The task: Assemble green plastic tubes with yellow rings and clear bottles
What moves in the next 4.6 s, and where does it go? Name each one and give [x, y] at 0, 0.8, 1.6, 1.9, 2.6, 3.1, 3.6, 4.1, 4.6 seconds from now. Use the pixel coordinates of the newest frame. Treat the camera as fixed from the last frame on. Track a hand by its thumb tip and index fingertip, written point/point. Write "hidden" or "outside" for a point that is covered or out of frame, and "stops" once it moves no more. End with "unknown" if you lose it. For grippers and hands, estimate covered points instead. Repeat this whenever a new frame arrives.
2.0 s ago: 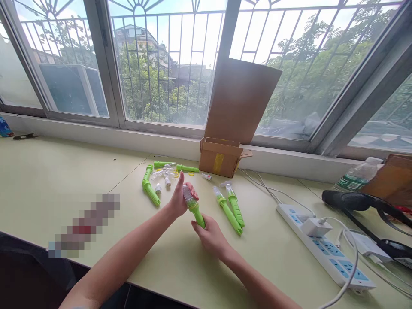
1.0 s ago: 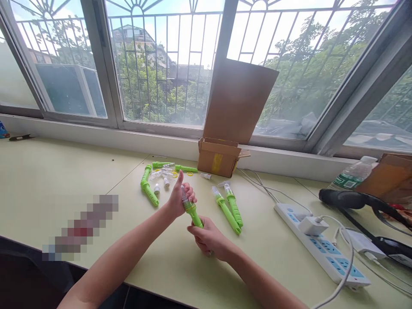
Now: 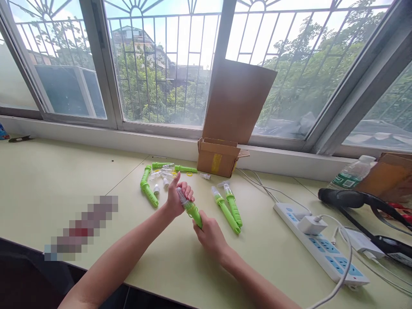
green plastic tube with clear bottle: [194, 213] [192, 214] [206, 208] [212, 207] [210, 206] [217, 212] [213, 209] [221, 207] [221, 207]
left hand: [180, 173]/[182, 192] [177, 172]/[182, 192] [195, 188]/[190, 186] [202, 206]/[201, 198] [201, 211]/[199, 205] [200, 211]/[199, 206] [197, 206]/[196, 202] [191, 190]/[190, 187] [178, 203]/[171, 207]
right hand: [196, 223]/[199, 226] [190, 230]/[196, 229] [208, 214]/[205, 207] [215, 214]/[212, 211] [211, 210]/[212, 209] [218, 202]/[219, 200] [217, 205]/[217, 203] [215, 208]/[214, 205] [215, 208]/[213, 204]

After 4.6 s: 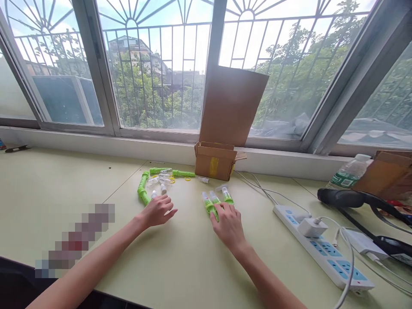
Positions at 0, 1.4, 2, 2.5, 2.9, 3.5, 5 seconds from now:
green plastic tube: [145, 199] [200, 222] stops
yellow ring: [172, 180] [172, 180] [172, 180] hidden hidden hidden [178, 197]
left hand: [176, 210]/[169, 214] [224, 289]/[209, 269] [184, 200]/[181, 200] [188, 190]/[184, 186] [188, 193]/[186, 187] [187, 193]/[186, 191] [184, 198]/[184, 196]
right hand: [213, 213]/[212, 209] [194, 219]/[191, 223] [193, 219]/[192, 222] stops

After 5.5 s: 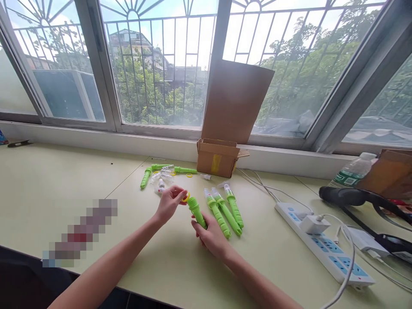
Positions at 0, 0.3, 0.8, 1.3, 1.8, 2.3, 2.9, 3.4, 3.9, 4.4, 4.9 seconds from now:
green plastic tube: [200, 219] [200, 219] [201, 219] [201, 219] [202, 221] [204, 226] stops
yellow ring: [186, 198] [188, 199] [192, 196] [192, 198] [193, 198] [197, 203] [196, 204] stops
left hand: [188, 192]/[185, 194] [190, 193]/[191, 199] [195, 204]/[197, 195] [194, 204]/[198, 196] [194, 204]/[197, 197] [198, 208]/[203, 203] [198, 209]/[200, 204] [198, 212]/[193, 209] [197, 213]/[195, 203] [196, 212]/[195, 204] [197, 214]/[198, 208]
right hand: [193, 221]/[191, 220] [192, 223]/[190, 221] [195, 220]/[193, 220] [195, 221]/[193, 220] [194, 220]/[193, 221] [195, 220]/[201, 201] [195, 221]/[198, 202] stops

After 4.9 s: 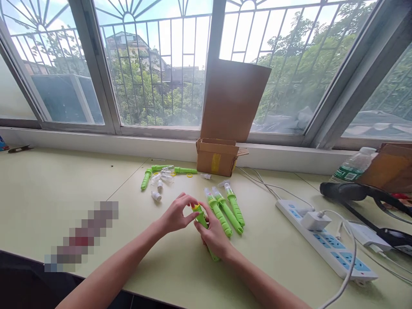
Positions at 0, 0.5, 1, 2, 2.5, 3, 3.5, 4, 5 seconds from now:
left hand: [198, 214]/[198, 207] [198, 213]/[198, 205] [199, 213]/[199, 207] [202, 221]/[195, 208] [202, 223]/[193, 213] [199, 212]/[195, 211] [197, 208]/[194, 210] [200, 215]/[195, 211] [201, 212]/[197, 211]

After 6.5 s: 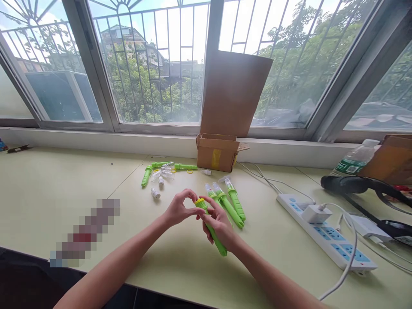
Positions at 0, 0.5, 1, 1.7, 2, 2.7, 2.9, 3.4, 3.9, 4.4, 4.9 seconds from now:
green plastic tube: [212, 227] [212, 227] [214, 228] [211, 228] [213, 230] [210, 225] [210, 226] [212, 228] [208, 217] [207, 213] [206, 213]
right hand: [201, 212]/[199, 198] [200, 211]/[197, 199] [204, 214]/[196, 201] [197, 216]/[196, 203] [199, 214]/[197, 201] [198, 214]/[199, 199] [199, 213]/[197, 201] [200, 217]/[196, 203] [198, 215]/[199, 200] [200, 215]/[200, 215] [199, 215]/[199, 215]

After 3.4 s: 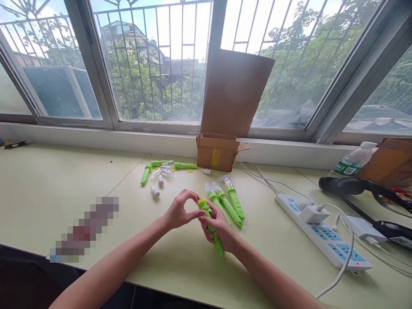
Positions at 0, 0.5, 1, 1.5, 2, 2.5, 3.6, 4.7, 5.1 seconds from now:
green plastic tube: [211, 227] [207, 216] [206, 212] stops
yellow ring: [202, 202] [200, 198] [197, 195] stops
left hand: [205, 215]/[198, 205] [201, 206]/[196, 203] [200, 203]/[194, 199] stops
right hand: [199, 216]/[196, 202] [198, 214]/[198, 199] [199, 213]/[200, 214] [198, 214]/[198, 214] [198, 213]/[197, 210] [200, 214]/[199, 211] [200, 215]/[200, 213] [198, 213]/[197, 210] [197, 213]/[197, 212]

